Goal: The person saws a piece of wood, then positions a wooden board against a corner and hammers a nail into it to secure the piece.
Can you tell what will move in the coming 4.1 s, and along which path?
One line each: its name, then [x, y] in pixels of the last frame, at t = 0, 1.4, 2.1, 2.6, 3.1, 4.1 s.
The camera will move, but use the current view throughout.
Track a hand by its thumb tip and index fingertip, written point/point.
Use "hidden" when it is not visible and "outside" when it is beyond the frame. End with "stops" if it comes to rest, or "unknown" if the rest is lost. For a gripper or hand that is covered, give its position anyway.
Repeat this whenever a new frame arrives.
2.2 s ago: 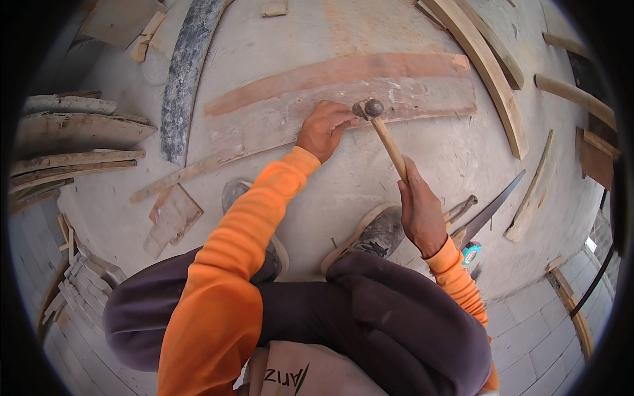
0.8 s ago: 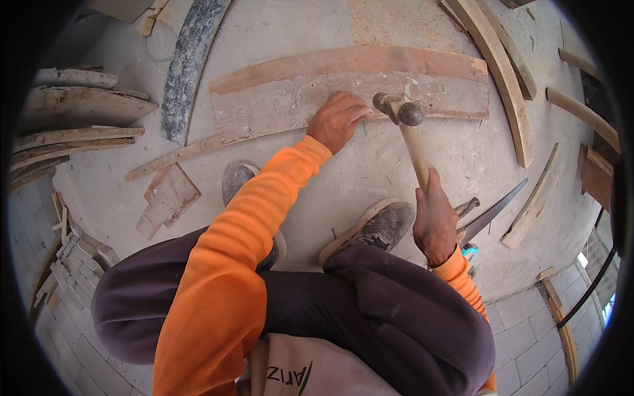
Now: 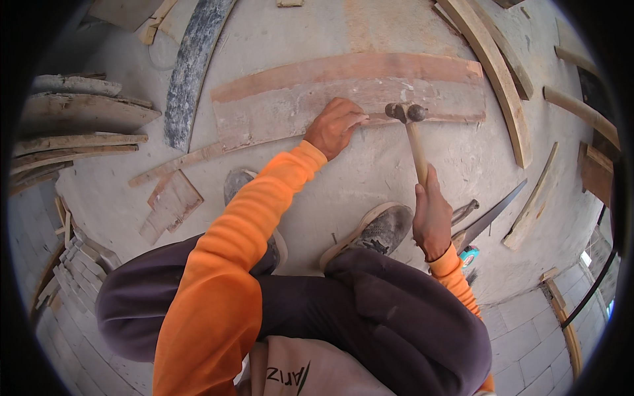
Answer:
ball-peen hammer with wooden handle: [416, 148] [487, 148] [447, 252] [440, 236] [442, 219] [448, 220]
small metal nail: [369, 115] [425, 193] [434, 206] [431, 190] [432, 185] hidden
left hand: [356, 126]/[363, 120] [419, 192]/[422, 189] [431, 198]/[432, 199] [427, 184]/[435, 183] [422, 179]/[430, 182] [431, 187]/[433, 183]
right hand: [419, 189]/[427, 162] [484, 177]/[486, 164] [434, 267]/[438, 259] [427, 255]/[435, 248] [428, 242]/[441, 232] [435, 243]/[447, 233]

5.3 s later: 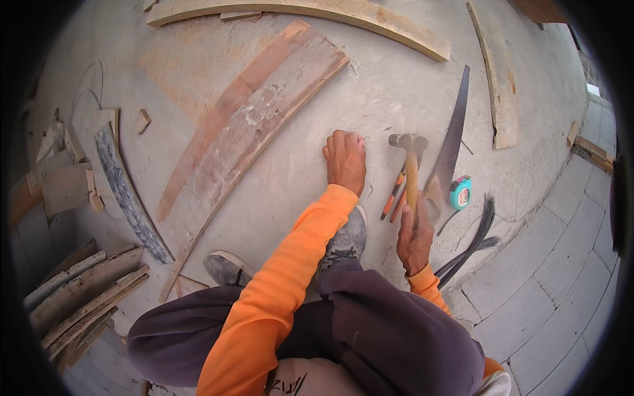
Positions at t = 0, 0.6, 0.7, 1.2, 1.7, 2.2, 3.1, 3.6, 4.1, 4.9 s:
ball-peen hammer with wooden handle: [411, 176] [399, 162] [405, 160] [393, 166] [393, 169] [405, 175] [404, 178] [388, 171] [388, 175] [404, 175]
small metal nail: [366, 139] [366, 139] [366, 140] [365, 141] [366, 141] [366, 140] [366, 140] [365, 140] [366, 139] [372, 123]
left hand: [361, 144]/[361, 138] [360, 144]/[358, 142] [360, 145]/[359, 143] [362, 146]/[361, 145] [361, 144]/[360, 143] [361, 144]/[360, 141] [359, 142]/[358, 140] [359, 142]/[358, 141] [360, 141]/[359, 141] [366, 122]/[362, 123]
right hand: [406, 208]/[417, 187] [403, 197]/[409, 173] [406, 194]/[414, 170] [399, 200]/[407, 177] [394, 200]/[403, 177] [395, 202]/[407, 182] [390, 204]/[401, 182] [387, 204]/[397, 182] [392, 203]/[400, 179] [398, 205]/[409, 186]

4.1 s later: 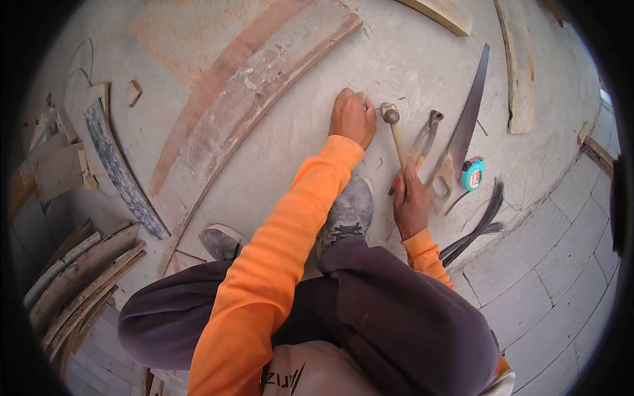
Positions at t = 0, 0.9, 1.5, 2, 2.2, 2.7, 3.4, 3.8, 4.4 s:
ball-peen hammer with wooden handle: [399, 148] [416, 150] [409, 143] [393, 148] [389, 146] [386, 142] [380, 136] [378, 134] [384, 136]
small metal nail: [377, 109] [385, 92] [356, 99] [350, 111] [349, 112] [349, 107] stops
left hand: [370, 110]/[369, 110] [378, 90]/[374, 91] [351, 105]/[348, 102] [343, 114]/[338, 112] [343, 112]/[338, 113] [341, 108]/[333, 110] stops
right hand: [402, 179]/[412, 154] [408, 181]/[420, 162] [403, 178]/[416, 155] [393, 183]/[402, 161] [391, 179]/[398, 156] unknown

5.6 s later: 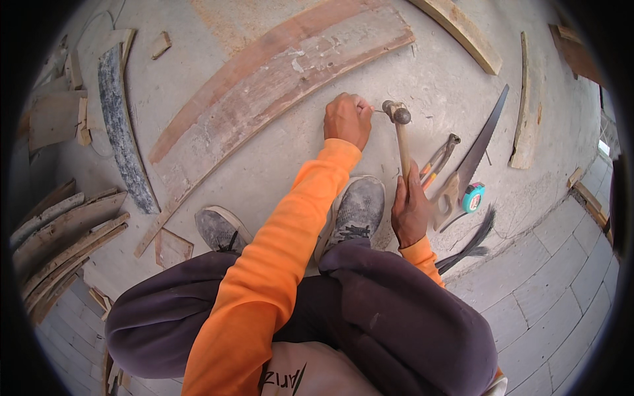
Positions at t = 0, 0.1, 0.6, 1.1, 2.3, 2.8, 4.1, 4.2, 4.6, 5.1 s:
ball-peen hammer with wooden handle: [404, 148] [399, 145] [425, 150] [411, 129] [316, 116] [322, 122] [318, 128] [327, 127] [331, 113] [336, 120]
small metal nail: [377, 111] [374, 111] hidden hidden [277, 108] [275, 112] [278, 113] [277, 115] [271, 110] hidden
left hand: [368, 109]/[365, 113] [369, 109]/[365, 112] [373, 115]/[375, 110] [282, 107]/[284, 98] [269, 112]/[271, 106] [269, 116]/[270, 109] [274, 116]/[273, 110] [272, 116]/[271, 110] [275, 123]/[267, 107] [247, 156]/[218, 93]
right hand: [401, 181]/[410, 158] [400, 180]/[409, 157] [418, 181]/[431, 162] [407, 169]/[417, 146] [344, 153]/[330, 116] [343, 162]/[333, 124] [346, 160]/[333, 127] [345, 160]/[333, 127] [353, 152]/[348, 119] [357, 153]/[352, 123]

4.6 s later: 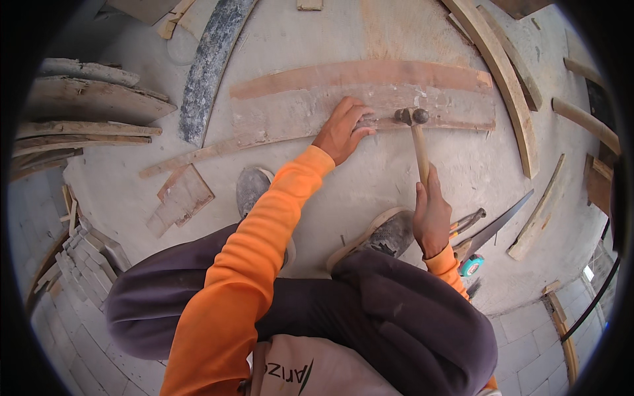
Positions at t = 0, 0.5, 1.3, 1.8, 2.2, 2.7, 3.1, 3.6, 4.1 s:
ball-peen hammer with wooden handle: [420, 150] [417, 157] [418, 158] [403, 180] [380, 166] [385, 173] [430, 170] [416, 151] [429, 155]
left hand: [370, 132]/[373, 115] [323, 143]/[337, 77] [318, 138]/[343, 89] [316, 137]/[343, 89] [316, 136]/[341, 88] [318, 137]/[342, 89] [323, 137]/[346, 94] stops
right hand: [420, 188]/[430, 162] [419, 190]/[428, 166] [419, 193]/[429, 168] [419, 204]/[416, 179] [419, 182]/[392, 164] [422, 191]/[403, 169] [431, 200]/[437, 173] [422, 191]/[427, 163] [427, 192]/[436, 163]

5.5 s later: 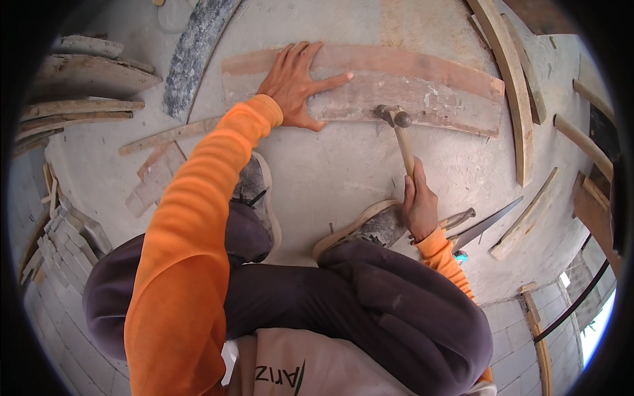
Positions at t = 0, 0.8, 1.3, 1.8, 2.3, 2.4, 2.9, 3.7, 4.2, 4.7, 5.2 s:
ball-peen hammer with wooden handle: [405, 148] [408, 145] [424, 160] [484, 218] [466, 216] [462, 210] [460, 204] [449, 209] [449, 209] [449, 209] [447, 197]
reddish plywood board with attached wooden strip: [365, 84] [365, 84] [375, 86] [394, 95] [463, 106] [464, 107] [461, 107] [449, 88] [484, 109] [484, 109] [467, 102]
small metal nail: hidden hidden hidden hidden hidden hidden hidden [414, 205] [424, 210] [415, 215] [349, 75]
left hand: [319, 117]/[350, 79] [320, 119]/[352, 80] [328, 122]/[360, 79] [355, 132]/[388, 91] [446, 138]/[475, 99] [450, 141]/[480, 99] [281, 113]/[288, 90] [297, 111]/[303, 92] [402, 199]/[402, 192] [414, 215]/[418, 213] [355, 83]/[351, 75]
right hand: [411, 183]/[420, 159] [415, 179]/[423, 154] [416, 180]/[426, 155] [462, 230]/[477, 225] [450, 233]/[463, 232] [446, 228]/[461, 228] [441, 222]/[456, 218] [414, 209]/[418, 210] [423, 213]/[424, 208] [422, 219]/[418, 215] [433, 220]/[443, 225]

